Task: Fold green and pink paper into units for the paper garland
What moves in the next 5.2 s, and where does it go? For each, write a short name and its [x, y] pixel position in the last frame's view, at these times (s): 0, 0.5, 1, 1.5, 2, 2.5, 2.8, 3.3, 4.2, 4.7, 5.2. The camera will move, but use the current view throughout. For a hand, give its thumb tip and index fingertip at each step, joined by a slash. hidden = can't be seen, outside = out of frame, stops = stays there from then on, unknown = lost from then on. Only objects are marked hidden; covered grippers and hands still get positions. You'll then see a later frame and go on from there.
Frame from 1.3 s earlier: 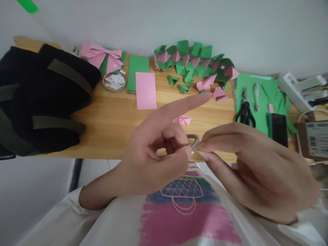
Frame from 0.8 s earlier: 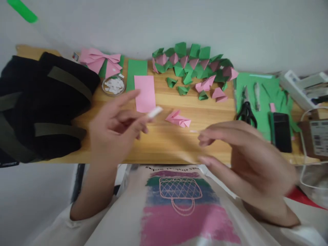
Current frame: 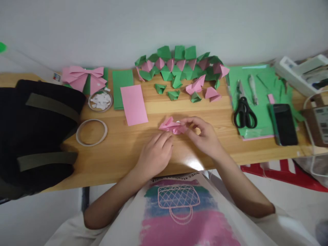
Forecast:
left hand: [171, 144]/[173, 138] [167, 140]/[169, 133] [167, 140]/[172, 130] [166, 138]/[171, 130] [166, 139]/[172, 130] [166, 138]/[171, 133] [166, 136]/[172, 133] [166, 136]/[169, 132] [166, 138]/[172, 133] [165, 138]/[172, 133] [166, 138]/[172, 136]
right hand: [183, 128]/[179, 124] [180, 131]/[176, 127] [180, 128]/[177, 125] [181, 130]/[176, 125] [183, 130]/[176, 125] [183, 134]/[177, 129] [183, 135]/[179, 128] [187, 135]/[188, 125] [184, 135]/[181, 128] [179, 134]/[177, 125] [180, 135]/[175, 130]

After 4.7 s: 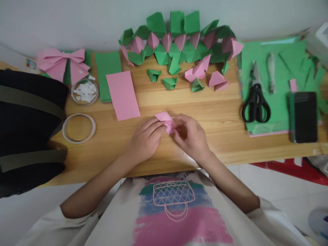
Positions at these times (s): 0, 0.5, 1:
right hand: [175, 130]/[173, 120] [176, 131]/[171, 126] [176, 133]/[166, 126]

